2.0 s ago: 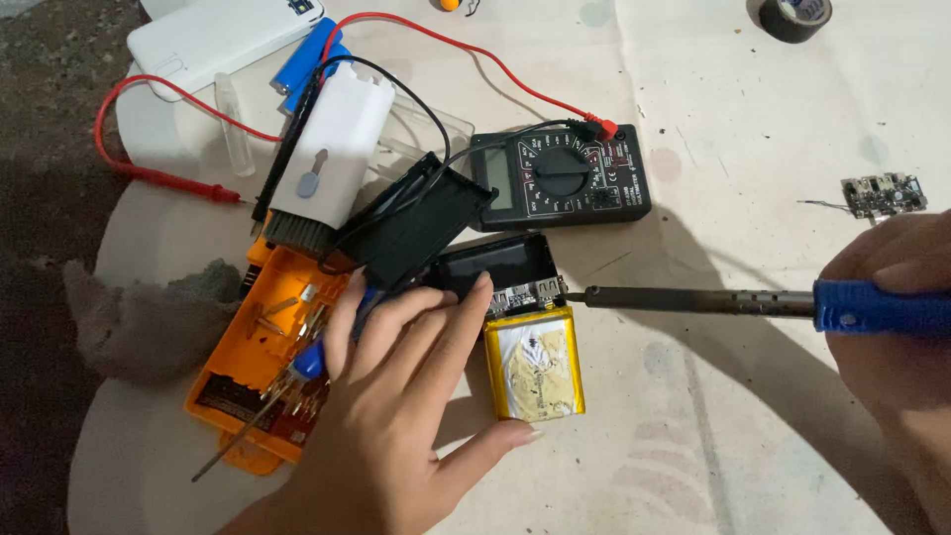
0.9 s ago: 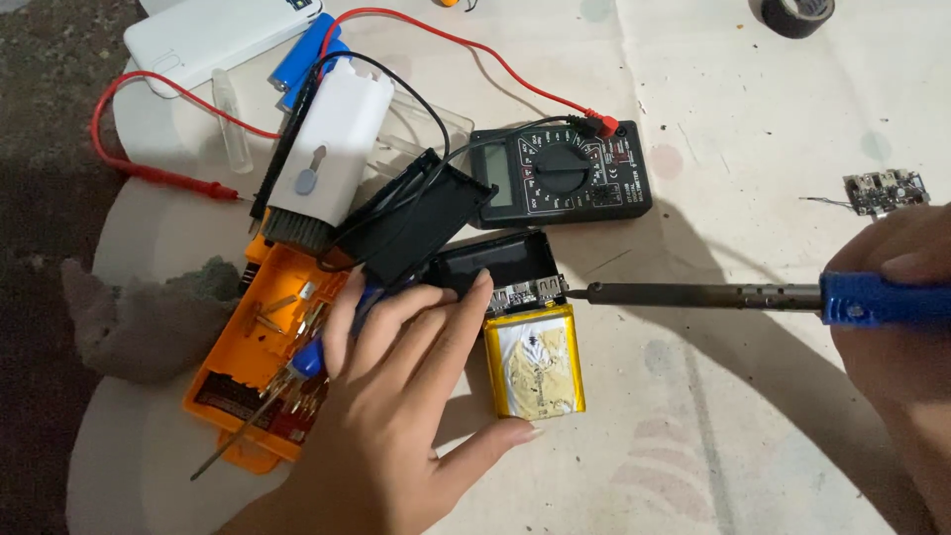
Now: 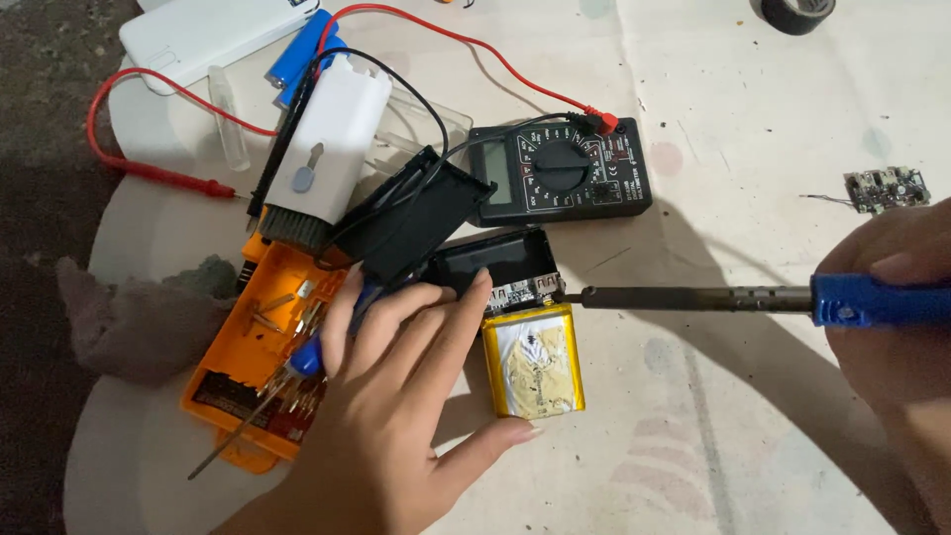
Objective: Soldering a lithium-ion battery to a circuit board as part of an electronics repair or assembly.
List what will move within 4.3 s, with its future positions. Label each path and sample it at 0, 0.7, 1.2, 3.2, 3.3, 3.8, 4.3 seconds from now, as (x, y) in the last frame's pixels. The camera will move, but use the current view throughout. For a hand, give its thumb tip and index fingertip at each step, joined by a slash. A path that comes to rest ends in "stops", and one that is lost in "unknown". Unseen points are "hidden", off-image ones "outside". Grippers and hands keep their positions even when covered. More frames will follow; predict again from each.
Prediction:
soldering iron with blue handle: (783, 299) (786, 296) (797, 271) hidden (812, 289) (804, 287) (774, 254)
right hand: (883, 264)/(901, 278) (928, 286)/(898, 282) (876, 241)/(901, 250) unknown

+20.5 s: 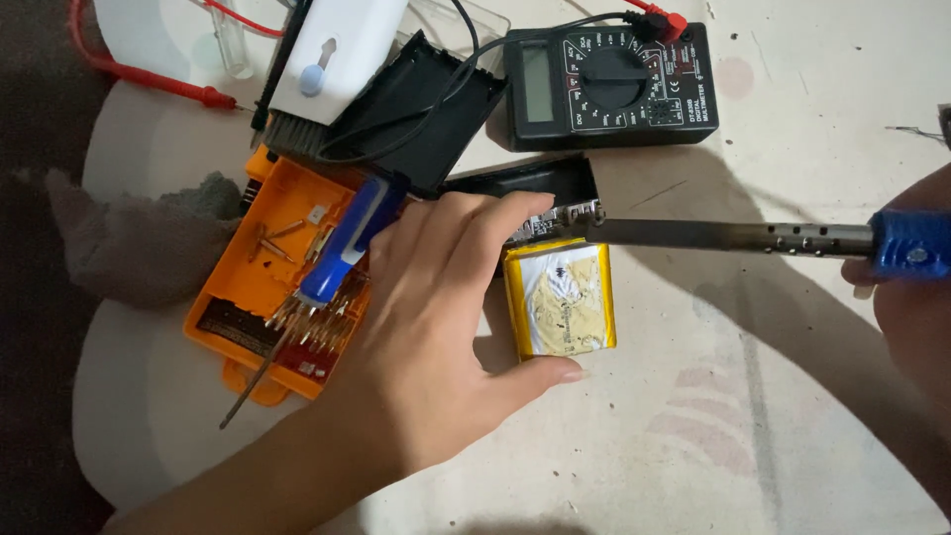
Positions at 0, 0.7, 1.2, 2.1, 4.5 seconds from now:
soldering iron with blue handle: (811, 239) (807, 239) (806, 236) (806, 238) (785, 253)
right hand: (850, 270)/(870, 296) (883, 244)/(872, 257) (870, 228)/(884, 246) (923, 212)/(886, 232) (905, 227)/(829, 282)

